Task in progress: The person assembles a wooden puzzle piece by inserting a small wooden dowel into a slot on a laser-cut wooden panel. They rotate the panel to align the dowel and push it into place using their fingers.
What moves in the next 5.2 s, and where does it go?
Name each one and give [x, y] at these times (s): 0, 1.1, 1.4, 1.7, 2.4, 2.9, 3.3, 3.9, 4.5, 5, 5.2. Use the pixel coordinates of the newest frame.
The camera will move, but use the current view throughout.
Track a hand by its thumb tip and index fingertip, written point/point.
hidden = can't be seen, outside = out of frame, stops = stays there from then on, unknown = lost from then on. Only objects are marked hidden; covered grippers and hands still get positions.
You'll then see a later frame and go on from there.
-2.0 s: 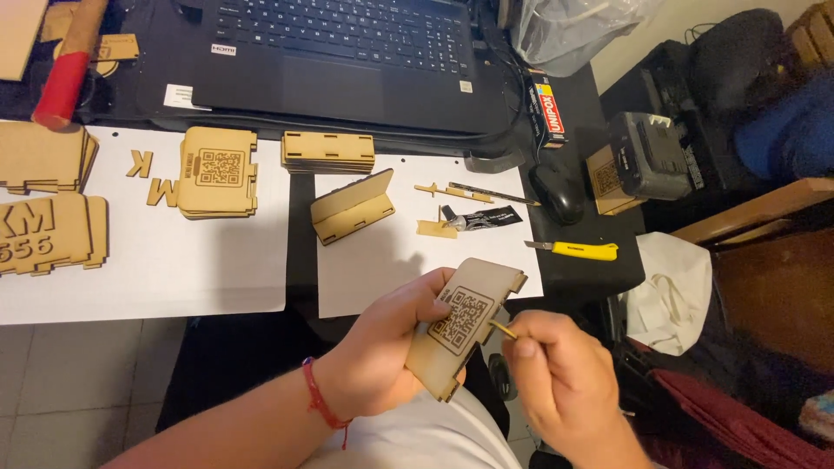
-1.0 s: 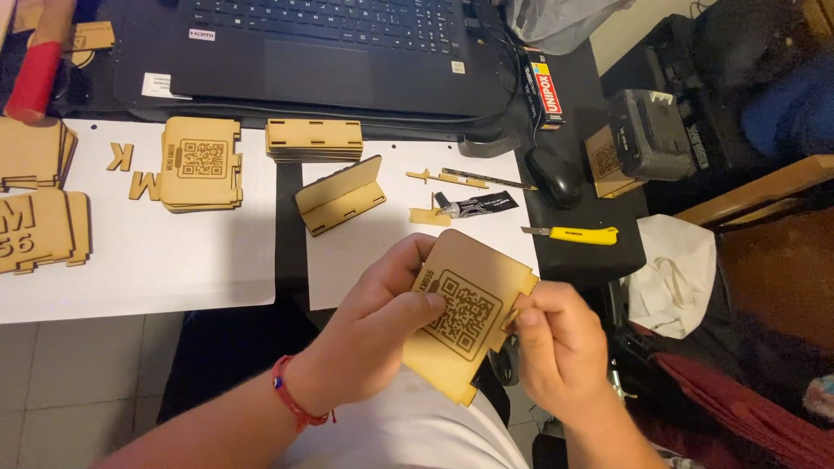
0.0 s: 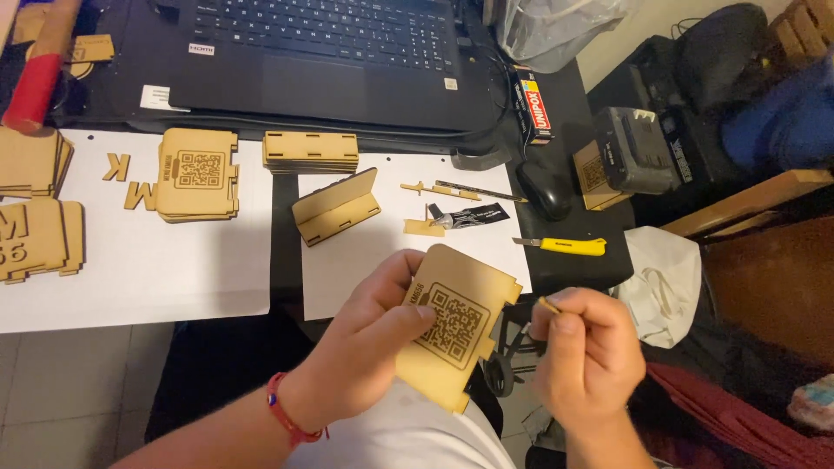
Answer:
wooden panel with QR code and tabs: [452, 326] [421, 305] [388, 282] [349, 228] [355, 225] stops
thin wooden stick: [550, 306] [591, 319] [551, 318] [493, 281] [443, 232] [436, 230] [434, 231] [443, 242] [447, 239] [444, 233] [443, 230]
left hand: [429, 313]/[448, 280] [411, 324]/[407, 336] [349, 298]/[371, 298] [300, 278]/[336, 253] [325, 249]/[345, 237] stops
right hand: [565, 314]/[556, 305] [599, 315]/[587, 314] [562, 316]/[551, 319] [508, 295]/[509, 291] [454, 247]/[452, 239] [449, 244]/[447, 240] [452, 244]/[447, 240] [459, 251]/[445, 242] [456, 253]/[456, 241] [463, 246]/[457, 248] [462, 242]/[456, 249]

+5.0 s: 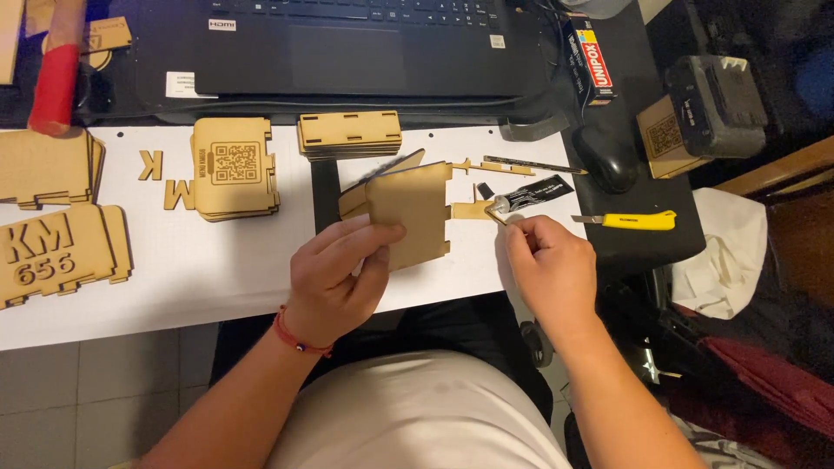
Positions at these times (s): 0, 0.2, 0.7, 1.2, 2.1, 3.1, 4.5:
wooden panel with QR code and tabs: [409, 216] [409, 217] [409, 217] [409, 214] [485, 317] outside outside
thin wooden stick: [496, 216] [495, 214] [488, 217] [486, 222] [596, 320] [677, 462] outside
left hand: [376, 243]/[401, 231] [378, 245]/[401, 234] [378, 244]/[401, 232] [377, 243]/[398, 231] [448, 293]/[453, 270] outside/[503, 462] outside
right hand: [519, 230]/[512, 233] [518, 226]/[510, 233] [514, 220]/[507, 246] [505, 229]/[493, 251] [619, 329]/[589, 358] outside outside

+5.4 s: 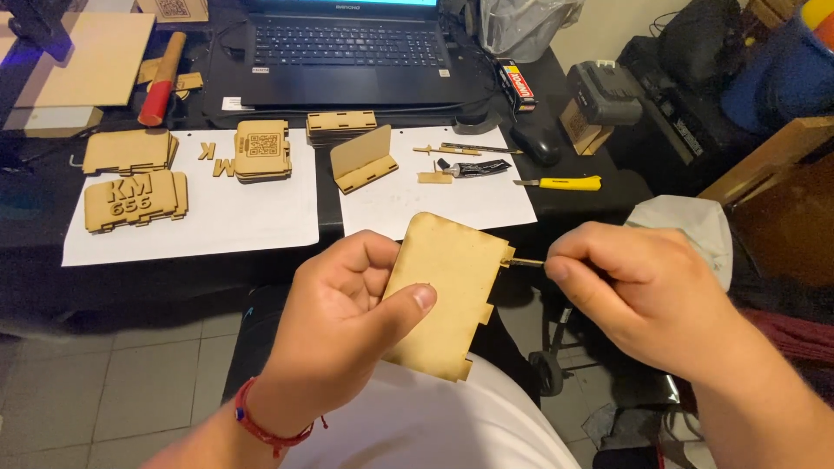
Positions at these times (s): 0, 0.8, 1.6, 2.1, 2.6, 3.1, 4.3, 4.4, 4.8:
thin wooden stick: [525, 262] [540, 265] [528, 299] [505, 309] [500, 310] [500, 328] [510, 313] [507, 307] [505, 305]
right hand: [558, 262]/[561, 275] [565, 276]/[563, 269] [553, 312]/[550, 303] [530, 323]/[529, 315] [524, 321]/[523, 320] [522, 339]/[529, 333] [535, 325]/[532, 319] [532, 324]/[530, 316] [532, 318]/[532, 313]

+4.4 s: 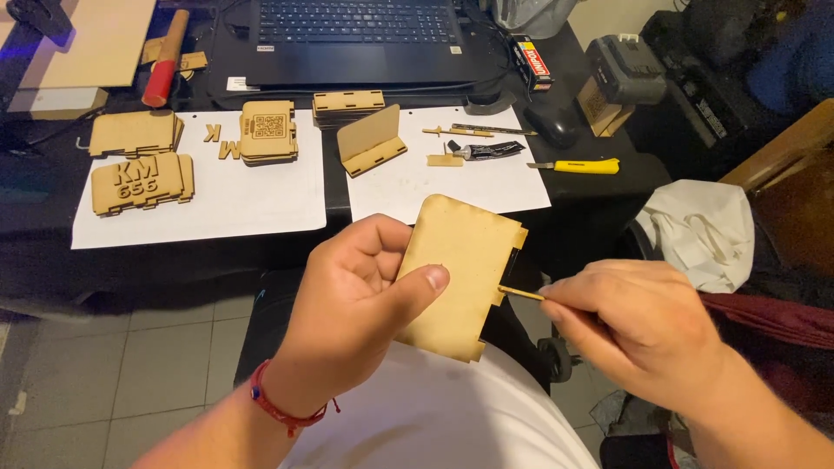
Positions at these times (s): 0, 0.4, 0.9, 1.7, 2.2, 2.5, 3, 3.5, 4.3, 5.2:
wooden panel with QR code and tabs: [457, 278] [456, 277] [457, 277] [459, 279] [455, 274] [454, 274] [454, 276] [446, 254] [355, 192] [327, 170]
thin wooden stick: [521, 293] [519, 291] [522, 291] [519, 294] [529, 296] [511, 290] [508, 299] [510, 324] [509, 195] [470, 157]
left hand: [439, 273]/[430, 266] [437, 274]/[429, 265] [437, 274]/[431, 267] [438, 274]/[431, 267] [436, 269]/[429, 262] [437, 268]/[429, 260] [436, 268]/[430, 262] [430, 249]/[424, 245] [343, 185]/[339, 182] [317, 172]/[310, 167]
right hand: [548, 311]/[545, 303] [547, 305]/[548, 300] [550, 303]/[551, 292] [546, 304]/[548, 300] [552, 314]/[555, 303] [532, 303]/[539, 293] [529, 317]/[532, 306] [533, 339]/[535, 326] [525, 205]/[517, 205] [480, 153]/[482, 165]

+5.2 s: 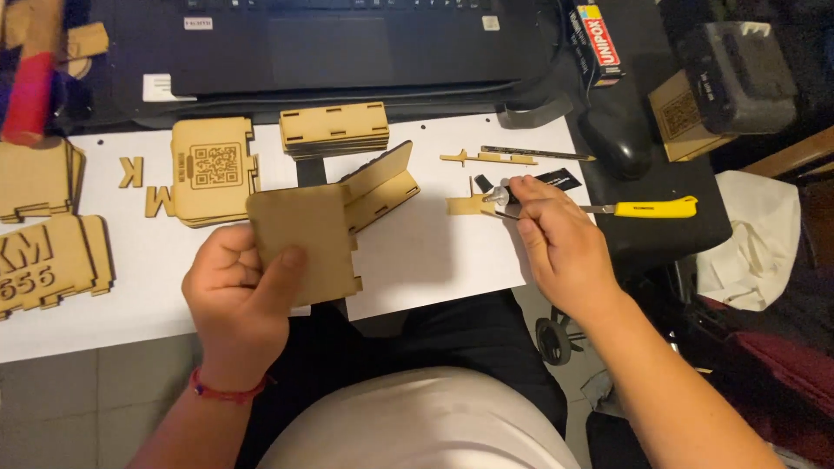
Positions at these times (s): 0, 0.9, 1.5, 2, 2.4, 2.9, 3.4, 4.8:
wooden panel with QR code and tabs: [304, 244] [299, 259] [302, 263] [305, 260] [306, 261] [304, 262] [304, 262] [367, 247]
thin wooden stick: [506, 215] [505, 209] [498, 196] [501, 198] [502, 214] [492, 212] [487, 209] [624, 207]
left hand: [290, 250]/[279, 241] [290, 268]/[272, 253] [294, 274]/[272, 259] [297, 270]/[275, 255] [297, 271]/[274, 256] [295, 274]/[273, 258] [295, 273]/[272, 258] [350, 253]/[338, 243]
right hand: [521, 215]/[521, 227] [523, 222]/[527, 238] [518, 203]/[514, 202] [519, 206]/[516, 204] [525, 227]/[528, 249] [515, 226]/[526, 257] [508, 220]/[524, 255] [635, 204]/[652, 270]

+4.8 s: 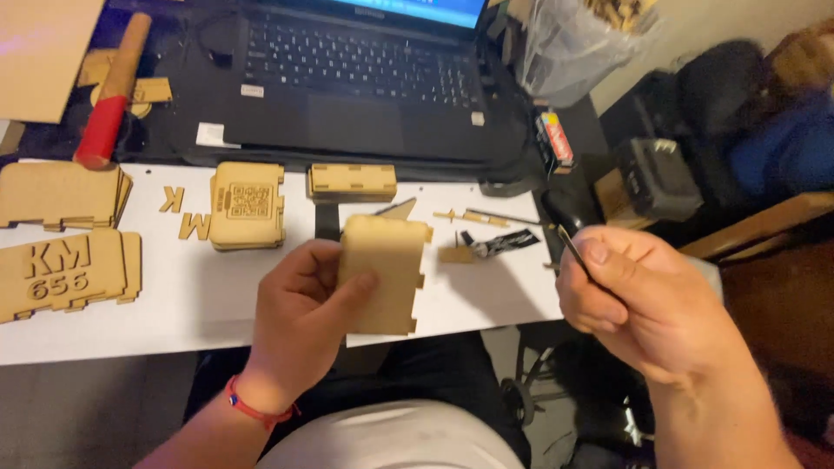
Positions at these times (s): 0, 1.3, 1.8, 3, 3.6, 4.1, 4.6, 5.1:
wooden panel with QR code and tabs: [382, 275] [362, 287] [428, 264] [444, 256] [469, 267] [473, 278] stops
thin wooden stick: [573, 251] [474, 269] [476, 264] [516, 303] [504, 328] [509, 343] [515, 354] [516, 354]
left hand: [369, 278]/[357, 270] [352, 293]/[337, 283] [411, 256]/[420, 257] [428, 244]/[434, 247] [451, 260]/[452, 255] [452, 272]/[454, 270] stops
right hand: [580, 249]/[593, 296] [482, 273]/[470, 283] [489, 273]/[476, 285] [521, 298]/[522, 323] [531, 341]/[523, 340] [532, 359]/[528, 351] [538, 365]/[531, 367] [538, 367]/[535, 358]

